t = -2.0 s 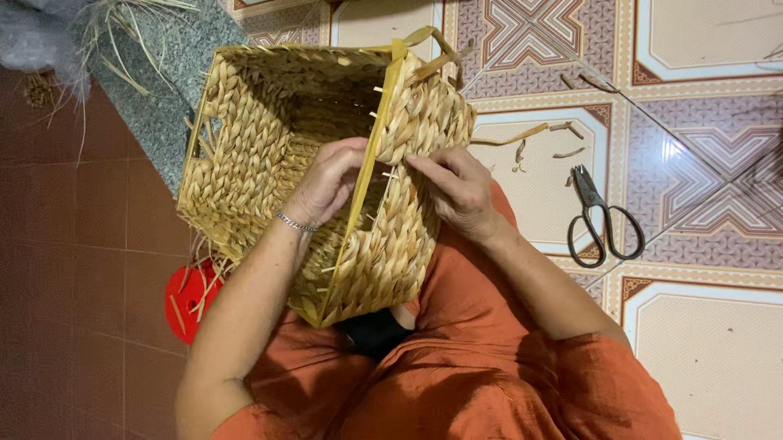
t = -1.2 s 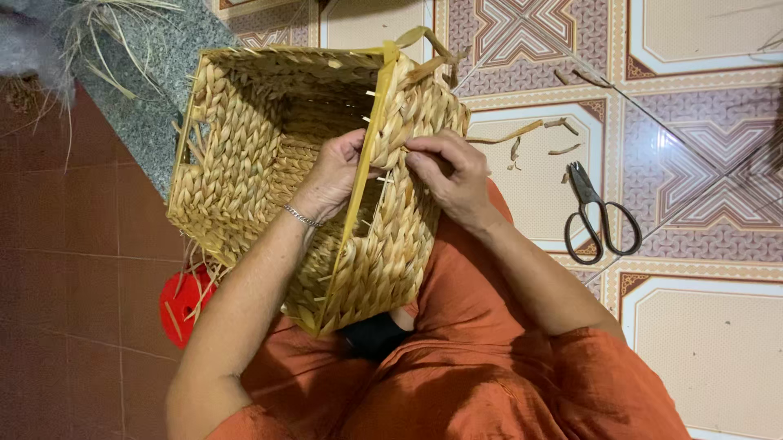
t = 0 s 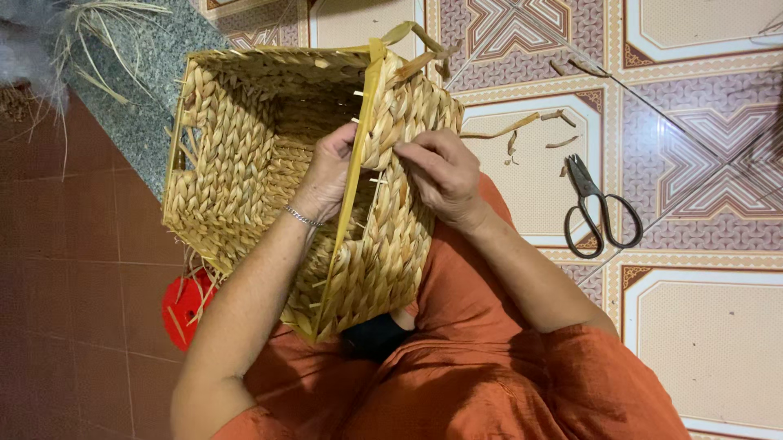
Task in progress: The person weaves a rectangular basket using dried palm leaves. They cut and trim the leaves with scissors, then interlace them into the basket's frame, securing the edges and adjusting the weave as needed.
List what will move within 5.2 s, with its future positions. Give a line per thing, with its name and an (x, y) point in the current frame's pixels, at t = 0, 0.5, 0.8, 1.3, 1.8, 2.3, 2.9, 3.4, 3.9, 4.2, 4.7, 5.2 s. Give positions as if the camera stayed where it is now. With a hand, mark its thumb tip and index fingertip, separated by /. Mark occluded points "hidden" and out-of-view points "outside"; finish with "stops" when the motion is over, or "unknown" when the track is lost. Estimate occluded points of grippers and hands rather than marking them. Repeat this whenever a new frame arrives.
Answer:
woven rectangular basket: (313, 177) (309, 177) (310, 178) (314, 178) (312, 179) (310, 178) (306, 170) (298, 170) (283, 170) (279, 171) (286, 172) (293, 173)
dried palm leaf strip: (396, 149) (400, 147) (395, 148) (418, 145) (453, 158) (443, 195) (476, 216) (491, 208) (394, 187) (373, 166) (384, 186) (381, 162)
left hand: (382, 150)/(382, 133) (383, 152)/(381, 129) (383, 153)/(383, 134) (383, 155)/(385, 136) (376, 167)/(380, 161) (375, 178)/(387, 170) (383, 182)/(385, 174) (382, 186)/(385, 173) (370, 177)/(362, 159) (362, 172)/(359, 165) (372, 143)/(377, 129) (373, 177)/(376, 159)
right hand: (400, 157)/(399, 147) (402, 158)/(395, 138) (404, 155)/(390, 142) (408, 148)/(413, 134) (421, 160)/(429, 151) (416, 198)/(431, 196) (507, 227)/(486, 222) (522, 222)/(502, 207) (407, 191)/(436, 207) (377, 173)/(411, 190) (405, 210)/(399, 187) (423, 174)/(440, 156)

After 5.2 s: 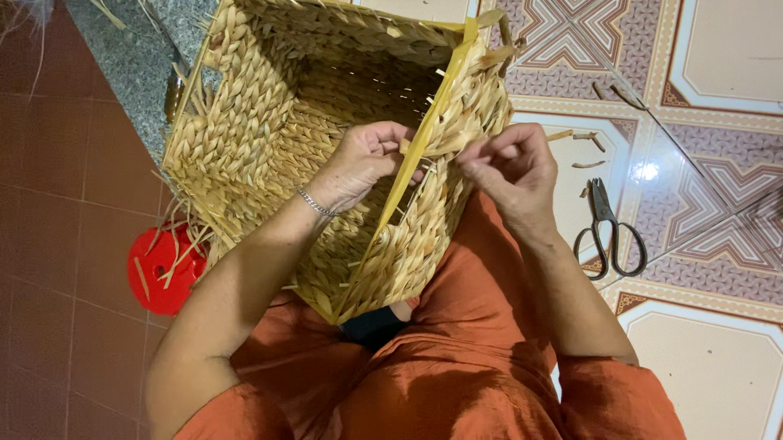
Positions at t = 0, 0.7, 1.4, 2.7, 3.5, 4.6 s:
dried palm leaf strip: (428, 149) (439, 154) (440, 157) (454, 174) (471, 192) (481, 211)
left hand: (412, 163)/(418, 145) (423, 142)/(427, 127) (422, 165)/(426, 156) (428, 178)/(431, 141) (436, 163)/(441, 137) (433, 159)/(435, 144)
right hand: (474, 167)/(494, 152) (445, 170)/(453, 160) (443, 179)/(452, 157) (478, 191)/(486, 190) (502, 217)/(508, 214) (516, 248)/(522, 249)

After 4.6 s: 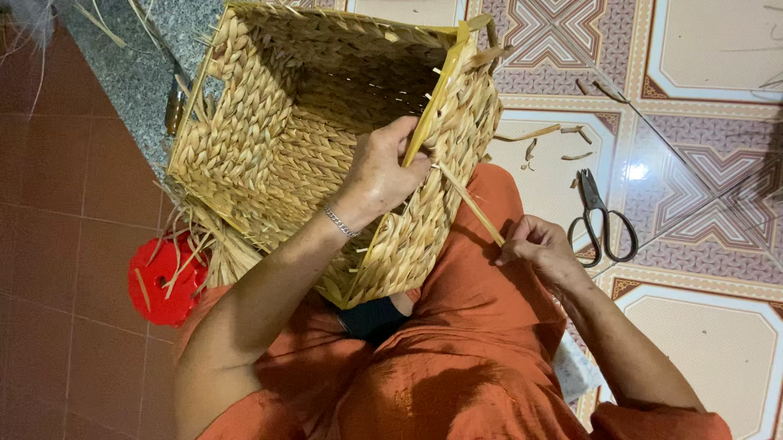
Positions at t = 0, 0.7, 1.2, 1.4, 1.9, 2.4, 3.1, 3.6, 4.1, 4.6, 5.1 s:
dried palm leaf strip: (475, 209) (460, 206) (464, 210) (458, 197) (443, 182) (468, 242) (383, 154) (353, 128) (383, 129) (383, 139) (388, 142)
left hand: (425, 157)/(427, 143) (419, 163)/(416, 138) (415, 159)/(416, 138) (419, 163)/(412, 134) (410, 163)/(418, 155) (425, 198)/(415, 160) (376, 138)/(389, 149) (362, 125)/(347, 90) (376, 134)/(386, 143) (404, 163)/(401, 146) (415, 172)/(413, 159)
right hand: (510, 244)/(516, 245) (451, 192)/(457, 203) (458, 204)/(462, 214) (456, 202)/(454, 189) (434, 172)/(450, 170) (450, 205)/(444, 200) (444, 177)/(448, 164) (426, 182)/(447, 163) (428, 180)/(450, 161) (429, 181)/(451, 163) (429, 184)/(438, 178)

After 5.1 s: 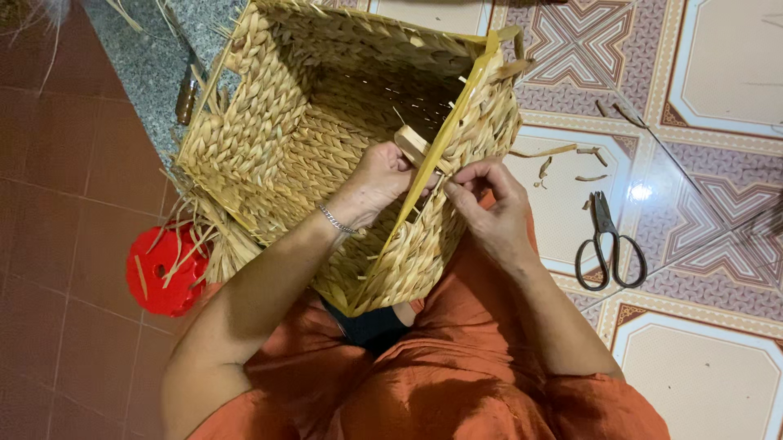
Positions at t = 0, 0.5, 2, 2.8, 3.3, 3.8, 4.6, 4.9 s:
dried palm leaf strip: (412, 144) (416, 142) (466, 211) (430, 154) (391, 141) (399, 146) (422, 171) (451, 196)
left hand: (435, 177)/(434, 163) (430, 168)/(432, 178) (436, 190)/(432, 179) (410, 160)/(427, 162) (391, 145)/(364, 103) (387, 148)/(393, 140) (431, 181)/(429, 176) (423, 189)/(434, 171)
right hand: (450, 189)/(460, 185) (435, 204)/(453, 186) (480, 217)/(469, 214) (467, 188)/(465, 172) (445, 187)/(462, 181) (450, 185)/(469, 182) (443, 206)/(457, 193) (481, 212)/(485, 218)

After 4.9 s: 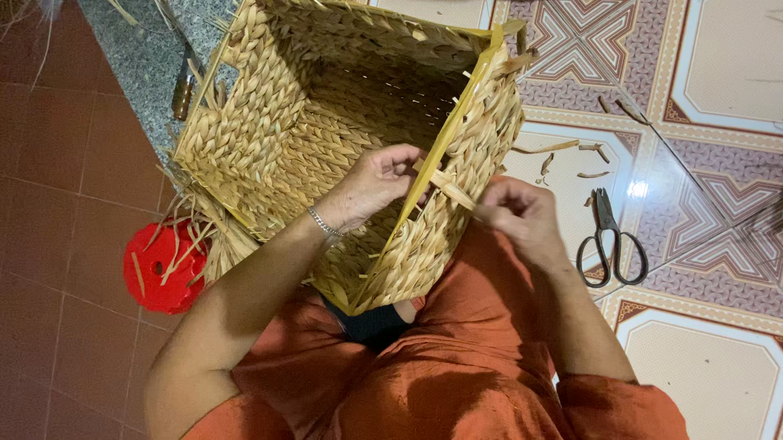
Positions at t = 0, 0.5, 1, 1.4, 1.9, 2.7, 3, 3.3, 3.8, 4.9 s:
dried palm leaf strip: (453, 192) (470, 211) (453, 200) (449, 210) (416, 175) (409, 168) (412, 165) (414, 162) (418, 168) (442, 205)
left hand: (424, 185)/(436, 168) (416, 167)/(441, 179) (430, 205)/(435, 174) (424, 200)/(433, 176) (405, 163)/(417, 160) (385, 175)/(395, 171) (418, 176)/(422, 159) (423, 184)/(425, 168) (428, 189)/(433, 165) (429, 234)/(421, 219)
right hand: (482, 208)/(486, 215) (506, 240)/(494, 219) (457, 218)/(467, 236) (464, 227)/(441, 207) (453, 210)/(442, 183) (443, 197)/(462, 198) (444, 197)/(462, 200) (443, 198)/(459, 199) (443, 214)/(446, 195) (447, 221)/(449, 223)

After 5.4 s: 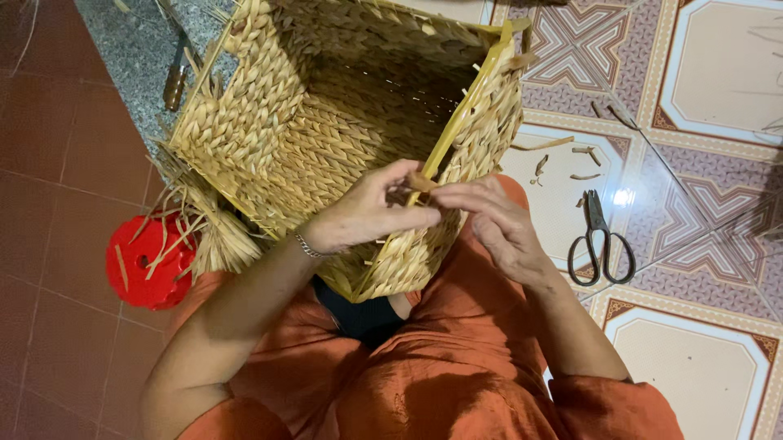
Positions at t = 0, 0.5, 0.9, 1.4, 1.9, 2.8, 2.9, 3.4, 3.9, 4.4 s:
dried palm leaf strip: (422, 183) (426, 181) (415, 188) (410, 190) (419, 176) (431, 191) (432, 192) (445, 226) (438, 229) (421, 202)
left hand: (428, 216)/(430, 192) (416, 190)/(426, 181) (392, 186)/(405, 153) (390, 197)/(392, 197) (422, 193)/(429, 178) (429, 197)/(431, 194) (428, 200)/(430, 197) (429, 215)/(431, 192) (407, 167)/(431, 200) (411, 194)/(429, 177)
right hand: (472, 219)/(445, 204) (447, 202)/(435, 181) (446, 203)/(461, 196) (446, 202)/(465, 203) (448, 202)/(464, 203) (449, 207)/(450, 202) (449, 214)/(448, 202) (469, 247)/(470, 249) (461, 247)/(457, 231) (426, 207)/(438, 195)

